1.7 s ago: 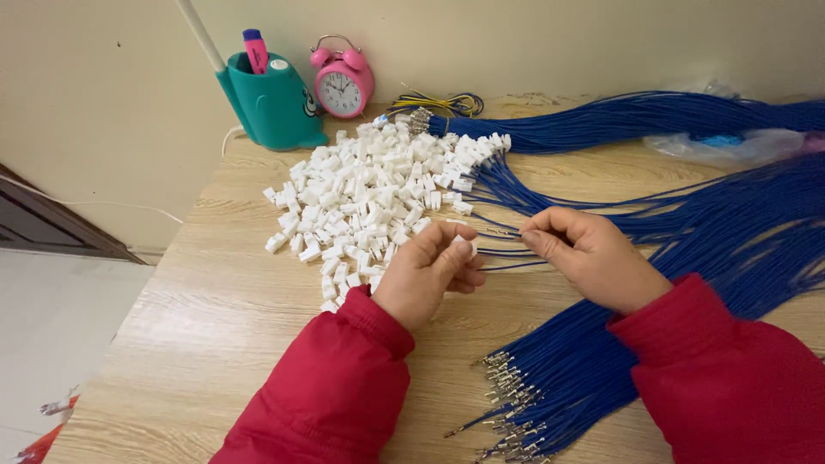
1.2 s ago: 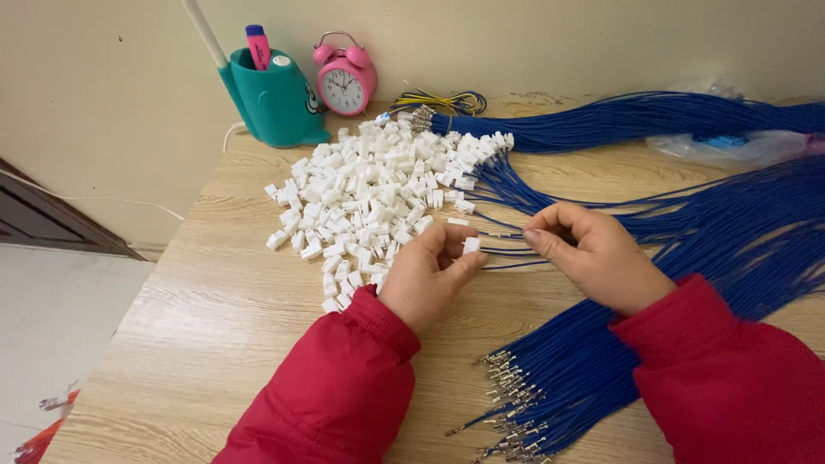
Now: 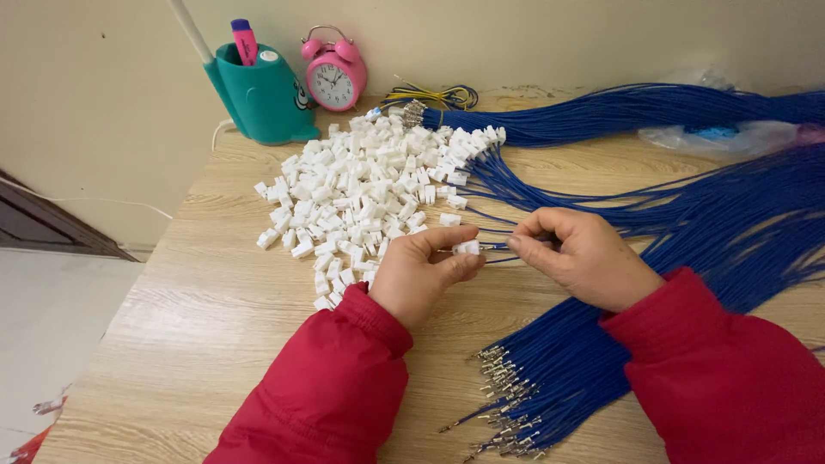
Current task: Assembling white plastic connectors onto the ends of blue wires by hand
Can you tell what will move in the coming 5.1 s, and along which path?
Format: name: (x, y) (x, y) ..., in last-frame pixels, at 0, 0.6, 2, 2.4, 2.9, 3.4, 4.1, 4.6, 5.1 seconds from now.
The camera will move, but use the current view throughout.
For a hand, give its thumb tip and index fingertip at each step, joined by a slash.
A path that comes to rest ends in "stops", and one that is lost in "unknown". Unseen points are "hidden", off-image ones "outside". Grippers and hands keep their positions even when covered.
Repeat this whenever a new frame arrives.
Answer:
white plastic connector: hidden hidden hidden hidden hidden hidden (442, 248) (439, 253) (459, 244)
blue wire with metal terminal: hidden hidden hidden (505, 301) (497, 251) (499, 245) (497, 246) (498, 236) (505, 235)
blue wire with metal terminal: hidden hidden hidden hidden hidden hidden (497, 234) (508, 222) (522, 217)
left hand: (479, 263)/(474, 232) (480, 256)/(483, 232) (398, 259)/(401, 238) (384, 292)/(378, 267) (419, 247)/(421, 232) (427, 243)/(426, 247) (481, 246)/(480, 233) (479, 242)/(480, 231) (479, 257)/(471, 216)
right hand: (515, 245)/(514, 246) (513, 248)/(514, 248) (522, 337)/(526, 317) (519, 310)/(528, 314) (510, 260)/(510, 265) (510, 251)/(506, 256) (505, 250)/(502, 255) (511, 246)/(508, 236) (520, 232)/(515, 236)

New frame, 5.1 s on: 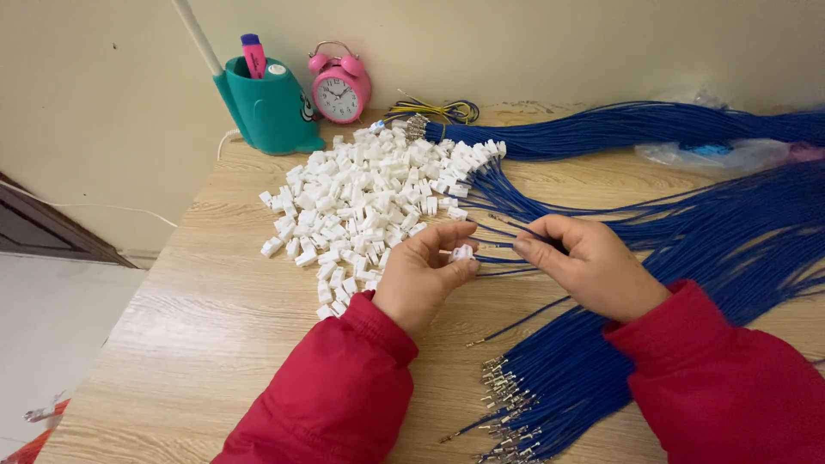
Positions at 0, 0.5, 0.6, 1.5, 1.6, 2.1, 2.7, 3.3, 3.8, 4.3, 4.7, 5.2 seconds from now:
white plastic connector: (462, 254) (463, 255) (464, 256) (471, 263) (471, 262) (476, 263) hidden hidden hidden hidden hidden hidden
blue wire with metal terminal: (507, 245) (506, 253) (506, 255) (495, 261) (496, 261) (497, 262) hidden hidden hidden hidden hidden hidden
blue wire with metal terminal: (523, 228) (522, 234) (523, 235) (515, 252) (515, 247) (516, 256) (541, 212) (523, 217) (504, 234) (505, 233) (505, 233) (500, 245)
left hand: (482, 266)/(473, 226) (486, 271)/(478, 242) (484, 272)/(476, 242) (486, 273)/(485, 246) (487, 273)/(486, 245) (497, 277)/(495, 245) (401, 249)/(403, 233) (435, 258)/(424, 258) (452, 232)/(458, 214) (455, 234)/(457, 224) stops
right hand: (521, 242)/(516, 246) (521, 252)/(516, 258) (520, 253)/(518, 259) (512, 267)/(509, 267) (512, 265)/(511, 265) (508, 269)/(502, 267) (535, 225)/(523, 217) (525, 221)/(521, 221) (515, 239)/(511, 246) (522, 241)/(516, 243) (523, 233)/(518, 248) (521, 246)/(518, 255)

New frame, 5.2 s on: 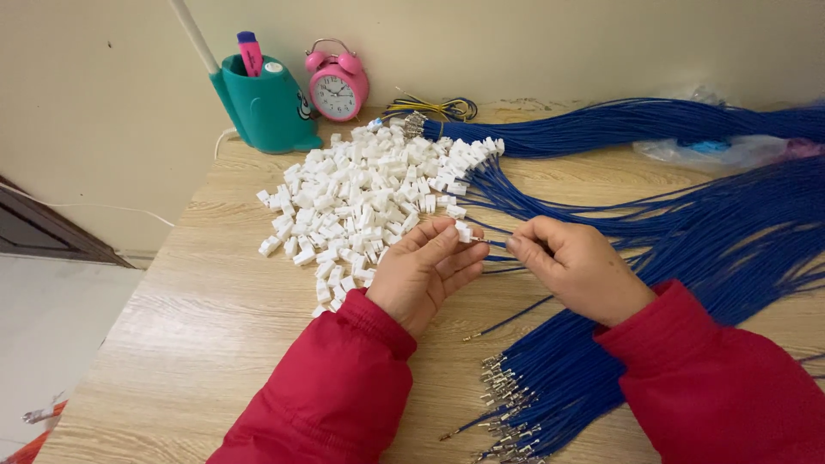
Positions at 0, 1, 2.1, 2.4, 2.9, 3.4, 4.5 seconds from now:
white plastic connector: (463, 232) (473, 246) hidden hidden hidden hidden hidden
blue wire with metal terminal: (518, 314) (518, 314) (518, 314) (500, 321) (494, 260) (493, 261) (503, 247)
white plastic connector: hidden hidden hidden hidden (416, 264) (419, 264) (454, 248)
left hand: (454, 229)/(453, 225) (475, 244)/(465, 235) (397, 257)/(395, 242) (406, 254)/(396, 242) (415, 268)/(415, 255) (424, 270)/(417, 259) (463, 263)/(462, 235)
right hand: (518, 244)/(515, 253) (510, 255)/(512, 261) (515, 293)/(512, 274) (513, 318)/(526, 311) (508, 259)/(505, 262) (509, 267)/(506, 264) (520, 248)/(517, 251)

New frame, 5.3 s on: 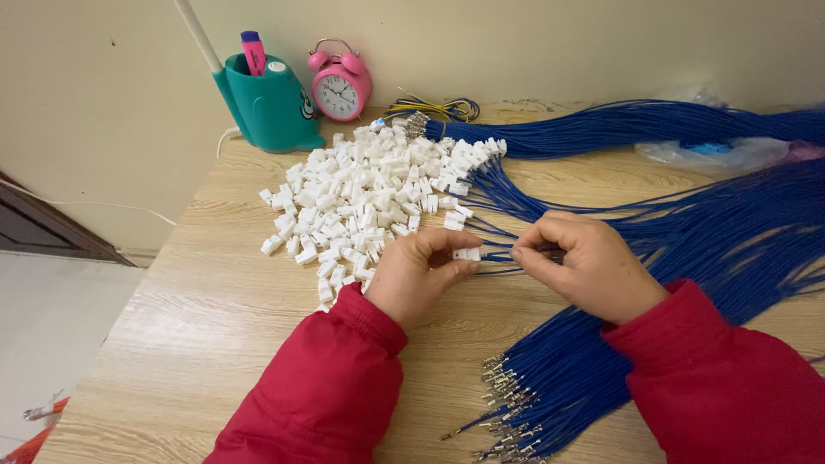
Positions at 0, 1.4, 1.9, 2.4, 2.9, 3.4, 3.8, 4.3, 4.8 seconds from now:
blue wire with metal terminal: hidden hidden hidden hidden (496, 275) (499, 260) (498, 257) (508, 245) (511, 244)
small bunch of blue wires: hidden hidden hidden (518, 347) (493, 260) (507, 247) (500, 250) (509, 237) (532, 233)
left hand: (477, 268)/(479, 241) (487, 267)/(486, 240) (398, 243)/(402, 216) (408, 264)/(400, 247) (404, 259)/(404, 265) (474, 257)/(474, 242) (482, 259)/(481, 248) (487, 242)/(491, 239) (471, 242)/(478, 233)
right hand: (518, 254)/(517, 258) (508, 257)/(505, 259) (518, 291)/(512, 264) (530, 351)/(530, 337) (508, 286)/(505, 282) (517, 256)/(512, 257) (507, 256)/(505, 262) (521, 241)/(517, 253) (525, 241)/(522, 241)

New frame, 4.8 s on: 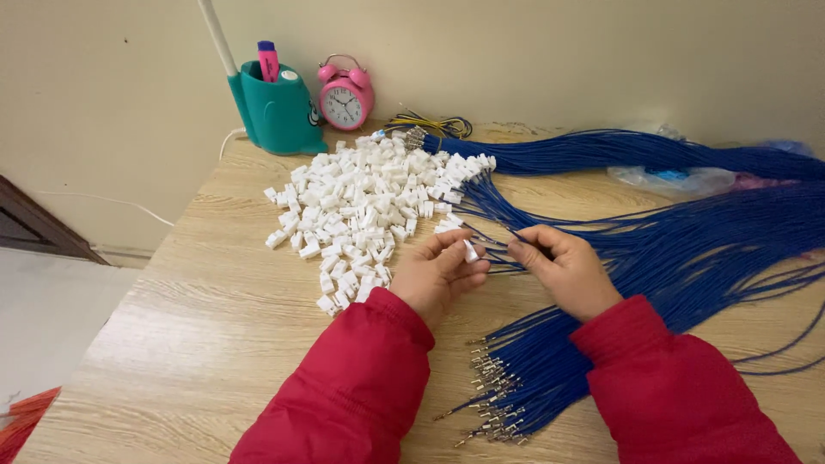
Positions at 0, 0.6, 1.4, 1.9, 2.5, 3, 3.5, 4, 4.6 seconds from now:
small bunch of blue wires: (518, 237) (516, 246) (525, 250) stops
right hand: (513, 244)/(510, 244) (507, 254)/(509, 265) stops

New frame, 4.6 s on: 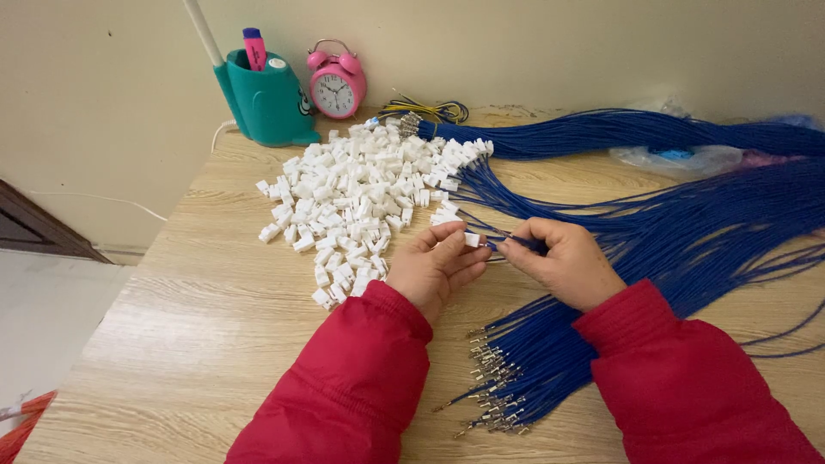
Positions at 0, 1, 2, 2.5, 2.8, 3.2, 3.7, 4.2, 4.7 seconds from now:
small bunch of blue wires: (523, 240) (523, 240) (522, 240) (541, 199) (534, 196) (522, 219) (522, 224) (529, 223) (530, 226)
left hand: (463, 233)/(462, 228) (466, 235)/(466, 228) (476, 239)/(472, 229) (389, 242)/(393, 227) (391, 302)/(384, 273) (403, 274)/(410, 273) (465, 226)/(468, 214) (463, 224)/(469, 221) (452, 219)/(460, 215)
right hand: (507, 247)/(509, 250) (508, 246)/(512, 252) (502, 246)/(504, 250) (530, 210)/(520, 207) (533, 207)/(534, 225) (517, 222)/(515, 235) (510, 233)/(505, 235) (511, 233)/(510, 224) (514, 232)/(512, 235)

